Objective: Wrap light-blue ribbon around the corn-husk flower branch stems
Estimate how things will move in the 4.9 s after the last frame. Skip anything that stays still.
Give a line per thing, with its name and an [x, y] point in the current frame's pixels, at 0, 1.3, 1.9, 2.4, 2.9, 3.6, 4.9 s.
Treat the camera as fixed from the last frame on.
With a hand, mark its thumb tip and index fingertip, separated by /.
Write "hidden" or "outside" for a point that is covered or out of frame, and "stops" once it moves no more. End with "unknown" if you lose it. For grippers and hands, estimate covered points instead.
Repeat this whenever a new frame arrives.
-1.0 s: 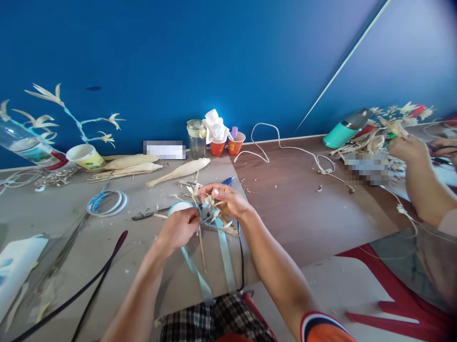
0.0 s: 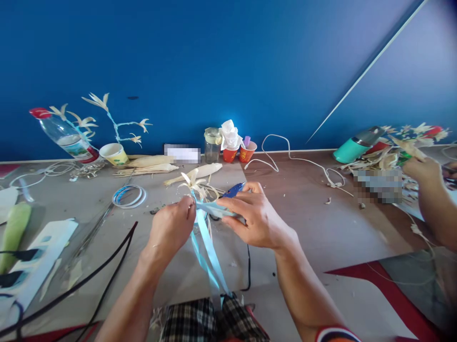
corn-husk flower branch: [196, 199] [170, 222] [178, 218] [195, 196] [195, 185] [198, 191] [202, 194]
light-blue ribbon: [206, 237] [191, 302] [217, 265] [224, 242] [206, 224] [194, 220] [197, 219]
left hand: [191, 206]/[190, 210] [180, 221]/[180, 218] [191, 223]/[192, 222] [198, 199]/[200, 197] [191, 191]/[191, 193] [196, 193]/[197, 193] [203, 198]/[203, 194]
right hand: [225, 216]/[215, 207] [263, 209]/[250, 201] [262, 181]/[266, 189] [222, 205]/[213, 197] [204, 203]/[203, 198] [203, 211]/[198, 211] [202, 211]/[197, 209]

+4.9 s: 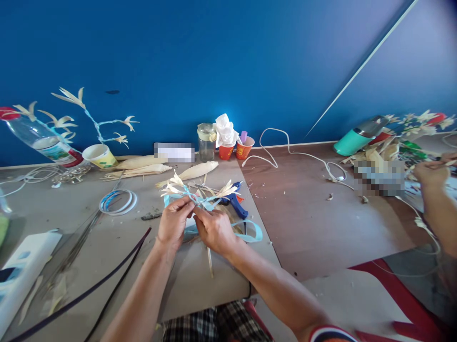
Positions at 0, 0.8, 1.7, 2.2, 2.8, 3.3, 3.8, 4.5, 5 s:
light-blue ribbon: [191, 226] [198, 233] [200, 233] [201, 232] [198, 235] [195, 237] [195, 239] [201, 237] [200, 237]
left hand: [197, 203]/[197, 197] [199, 203]/[194, 200] [199, 205]/[200, 208] stops
right hand: [196, 216]/[191, 214] [201, 203]/[204, 203] [202, 203]/[207, 205] [204, 200]/[209, 207] [204, 203]/[207, 205] [203, 206]/[206, 204] [204, 203]/[204, 199] [212, 192]/[208, 197] [204, 200]/[207, 194]

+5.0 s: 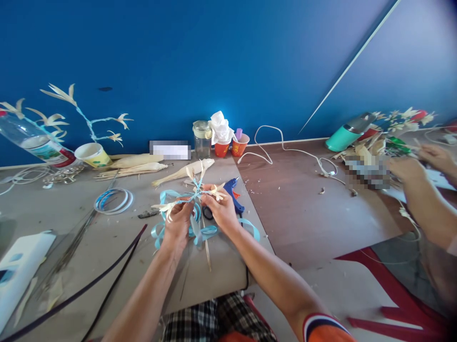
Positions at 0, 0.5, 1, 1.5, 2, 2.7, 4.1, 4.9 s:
corn-husk flower branch: [196, 196] [196, 197] [197, 198] [201, 198] stops
light-blue ribbon: [198, 232] [198, 232] [198, 232] [166, 226] [166, 225] [166, 226] [198, 244] [200, 244]
left hand: [195, 199]/[193, 202] [193, 202]/[193, 203] [196, 203]/[195, 203] [201, 208]/[202, 208] [202, 209]/[203, 209] [201, 211]/[204, 209] [202, 206]/[200, 209] [204, 208]/[200, 209]
right hand: [201, 195]/[204, 190] [207, 188]/[204, 199] [205, 197]/[204, 202] [205, 192]/[212, 198] [209, 191]/[212, 201] [212, 195]/[209, 195] [208, 200]/[208, 198] [216, 191]/[213, 191]

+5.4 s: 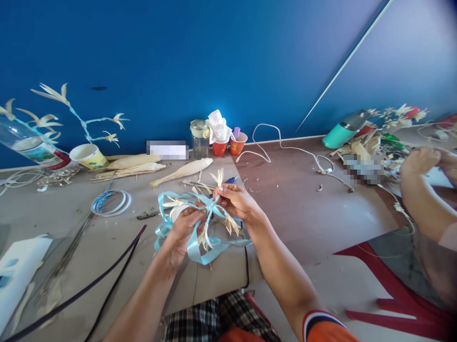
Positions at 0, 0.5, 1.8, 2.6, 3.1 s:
corn-husk flower branch: [210, 207] [202, 201] [199, 199] [196, 201] [207, 195]
light-blue ribbon: [196, 246] [200, 244] [207, 244] [205, 242] [202, 241]
left hand: [211, 211]/[206, 211] [203, 204]/[198, 206] [198, 206]/[198, 204] [193, 207]/[191, 203] [190, 204]/[192, 202]
right hand: [216, 188]/[218, 197] [220, 183]/[213, 190] [206, 191]/[209, 189] [199, 203]/[196, 204] [204, 196]/[197, 197]

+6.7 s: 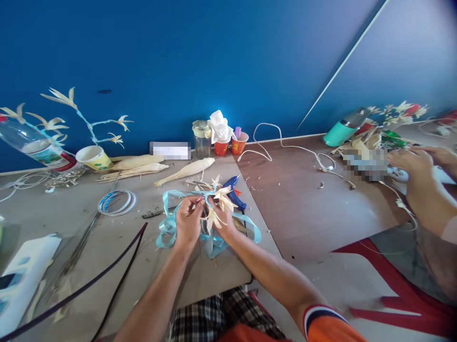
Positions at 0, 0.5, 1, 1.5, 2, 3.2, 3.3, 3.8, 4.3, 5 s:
corn-husk flower branch: [212, 199] [211, 199] [211, 199] [209, 198] [190, 190] [185, 191] [191, 191] [197, 194] [196, 195] [203, 196]
left hand: [204, 201]/[202, 201] [205, 204]/[206, 199] [206, 204]/[204, 199] [201, 203]/[207, 193] [193, 196]/[193, 199] [185, 195]/[186, 202] [189, 195]/[189, 203] [198, 196]/[194, 207] [197, 197]/[193, 206] [202, 200]/[200, 207]

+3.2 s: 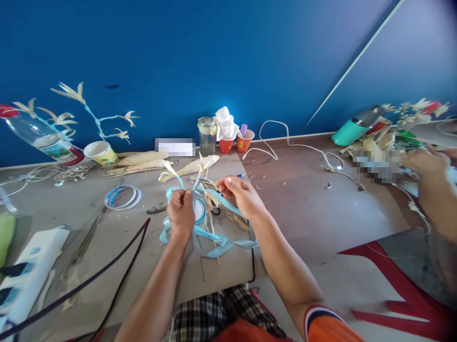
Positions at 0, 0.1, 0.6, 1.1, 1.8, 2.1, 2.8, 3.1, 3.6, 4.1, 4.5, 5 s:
corn-husk flower branch: [190, 187] [196, 187] [202, 191] [201, 191] [208, 193] [204, 192] [195, 191] [199, 191] [203, 193] [206, 188] [204, 190] [201, 189]
left hand: [190, 191]/[191, 198] [194, 192]/[194, 200] [203, 193]/[199, 203] [201, 194]/[197, 203] [206, 197]/[204, 204] unknown
right hand: [225, 180]/[216, 188] [211, 190]/[214, 199] [216, 196]/[217, 198] [216, 193]/[215, 196] [219, 183]/[220, 191] [225, 179]/[221, 185] [200, 205]/[199, 199] [204, 197]/[208, 205] [209, 197]/[205, 197] [212, 191]/[211, 193] [208, 192]/[206, 193] [208, 193]/[209, 198]

